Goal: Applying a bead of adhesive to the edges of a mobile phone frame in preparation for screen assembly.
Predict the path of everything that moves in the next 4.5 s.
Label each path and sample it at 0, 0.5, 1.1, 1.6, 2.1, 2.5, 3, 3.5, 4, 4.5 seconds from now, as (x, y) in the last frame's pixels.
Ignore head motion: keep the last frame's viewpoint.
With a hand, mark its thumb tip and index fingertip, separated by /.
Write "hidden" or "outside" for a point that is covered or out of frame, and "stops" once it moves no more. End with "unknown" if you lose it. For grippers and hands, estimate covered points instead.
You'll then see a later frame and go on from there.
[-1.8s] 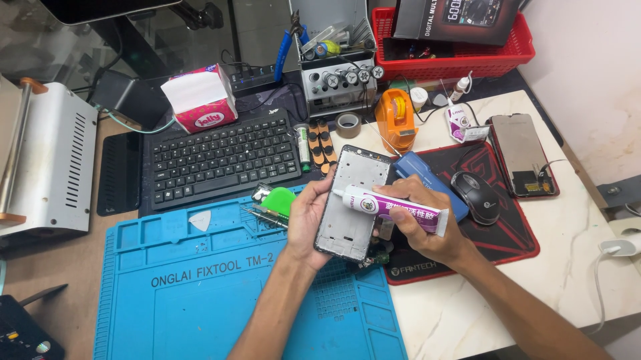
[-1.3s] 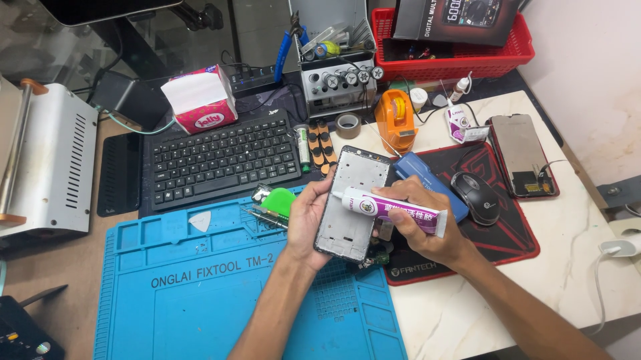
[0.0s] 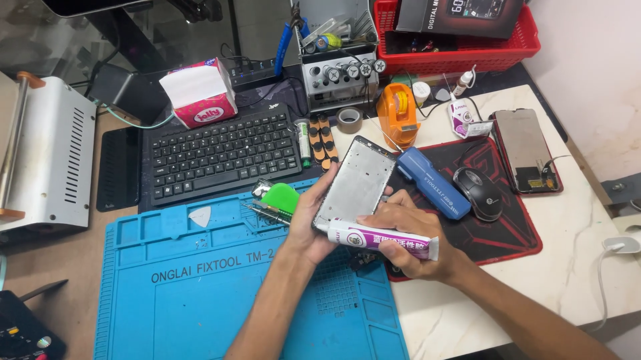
right hand: (381, 243)/(360, 223) (378, 242)/(359, 222) (380, 239)/(361, 219) (381, 238)/(361, 218) (382, 236)/(361, 216) (381, 236)/(362, 217) (384, 234)/(365, 214) stops

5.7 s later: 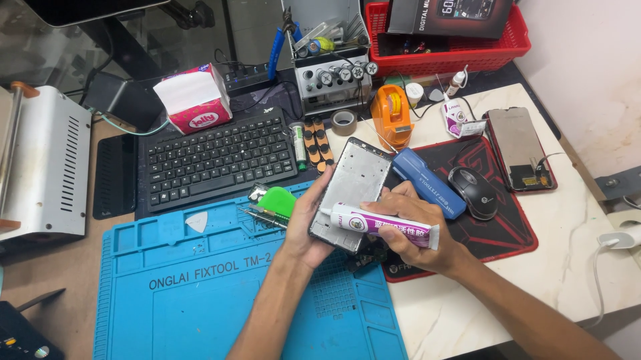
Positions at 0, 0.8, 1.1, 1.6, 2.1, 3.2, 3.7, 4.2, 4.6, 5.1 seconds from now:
purple and white adhesive tube: (384, 226) (400, 205) (399, 203) (398, 203) (396, 206) stops
right hand: (380, 226)/(364, 209) (402, 199)/(387, 186) (398, 196)/(385, 184) (396, 195)/(384, 184) (395, 199)/(382, 188) (394, 201)/(381, 187) (393, 204)/(379, 190) (394, 201)/(380, 188) (394, 200)/(382, 187) (393, 205)/(380, 190)

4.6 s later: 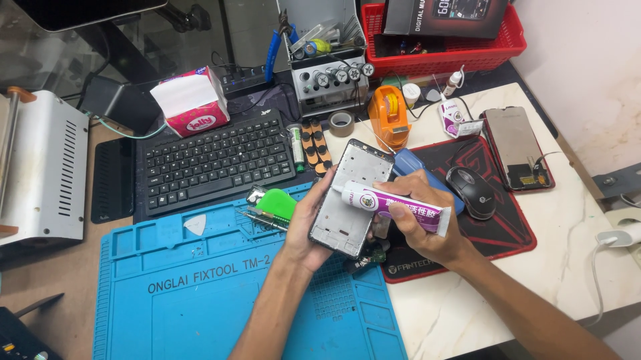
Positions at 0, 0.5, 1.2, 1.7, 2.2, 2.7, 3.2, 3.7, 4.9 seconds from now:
purple and white adhesive tube: (395, 206) (393, 209) (385, 228) (386, 224) (386, 223) (386, 224) (386, 223) (388, 222) (395, 211)
right hand: (392, 201)/(379, 188) (391, 206)/(378, 191) (382, 228)/(366, 211) (382, 224)/(367, 208) (383, 222)/(368, 206) (383, 222)/(368, 207) (383, 223)/(368, 206) (384, 221)/(370, 207) (392, 204)/(379, 192)

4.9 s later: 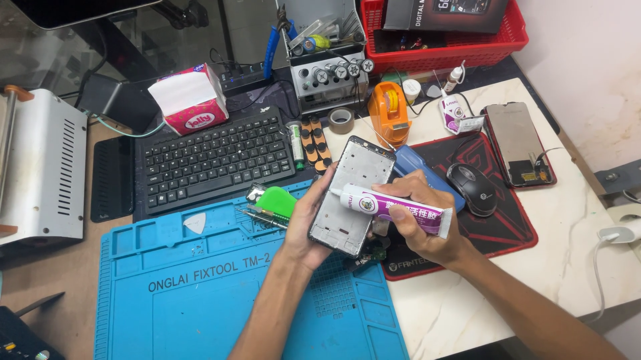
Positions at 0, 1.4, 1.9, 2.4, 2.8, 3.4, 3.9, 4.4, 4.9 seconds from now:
right hand: (392, 202)/(379, 190) (390, 209)/(377, 195) (390, 208)/(377, 195) (390, 214)/(376, 199) (392, 210)/(378, 196) (391, 214)/(377, 199) (390, 215)/(376, 200) (391, 215)/(376, 200) (387, 218)/(373, 203)

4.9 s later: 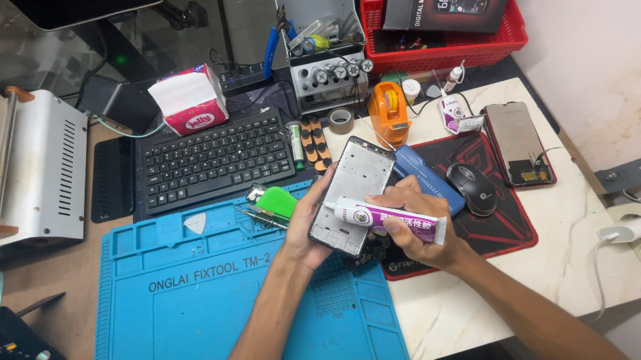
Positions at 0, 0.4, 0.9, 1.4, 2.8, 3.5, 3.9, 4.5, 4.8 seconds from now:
phone frame with silver plate: (353, 196) (353, 196) (352, 197) (352, 197) (353, 197) (305, 182) (316, 216) (309, 248) (308, 254)
purple and white adhesive tube: (389, 219) (391, 217) (389, 220) (390, 219) (394, 222) (426, 131) (385, 143) (390, 211) (387, 210)
left hand: (332, 169)/(354, 159) (333, 168)/(355, 158) (332, 170)/(354, 160) (333, 169)/(354, 159) (334, 170)/(355, 161) (283, 153)/(314, 144) (284, 197)/(294, 153) (295, 217)/(343, 196) (295, 212)/(345, 204)
right hand: (386, 218)/(373, 203) (389, 217)/(375, 203) (387, 219)/(373, 205) (386, 219)/(372, 204) (397, 220)/(378, 204) (449, 117)/(418, 118) (391, 144)/(378, 122) (395, 210)/(386, 190) (393, 205)/(382, 193)

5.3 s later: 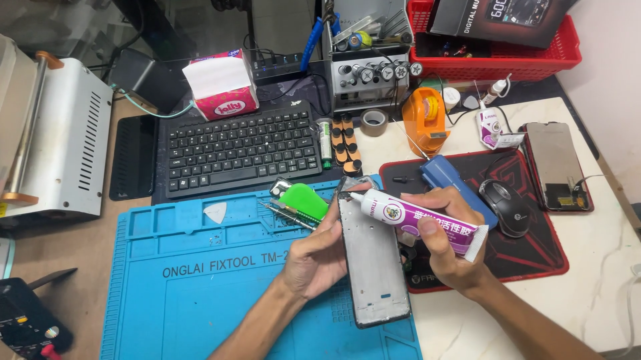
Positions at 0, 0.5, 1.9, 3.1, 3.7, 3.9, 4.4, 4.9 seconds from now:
phone frame with silver plate: (374, 258) (376, 254) (380, 256) (380, 258) (365, 257) (344, 247) (345, 242) (347, 242)
purple and white adhesive tube: (421, 221) (420, 224) (418, 230) (417, 231) (420, 232) (416, 238) (401, 241) (400, 234)
left hand: (341, 227)/(366, 185) (344, 229)/(365, 184) (350, 231)/(370, 186) (348, 233)/(371, 186) (340, 219)/(377, 187) (337, 207)/(382, 215) (333, 191)/(382, 209) (335, 194)/(380, 213)
right hand: (423, 220)/(411, 201) (420, 222)/(411, 203) (417, 229)/(406, 208) (417, 230)/(406, 211) (419, 231)/(408, 215) (417, 236)/(404, 221) (399, 240)/(389, 225) (399, 236)/(391, 221)

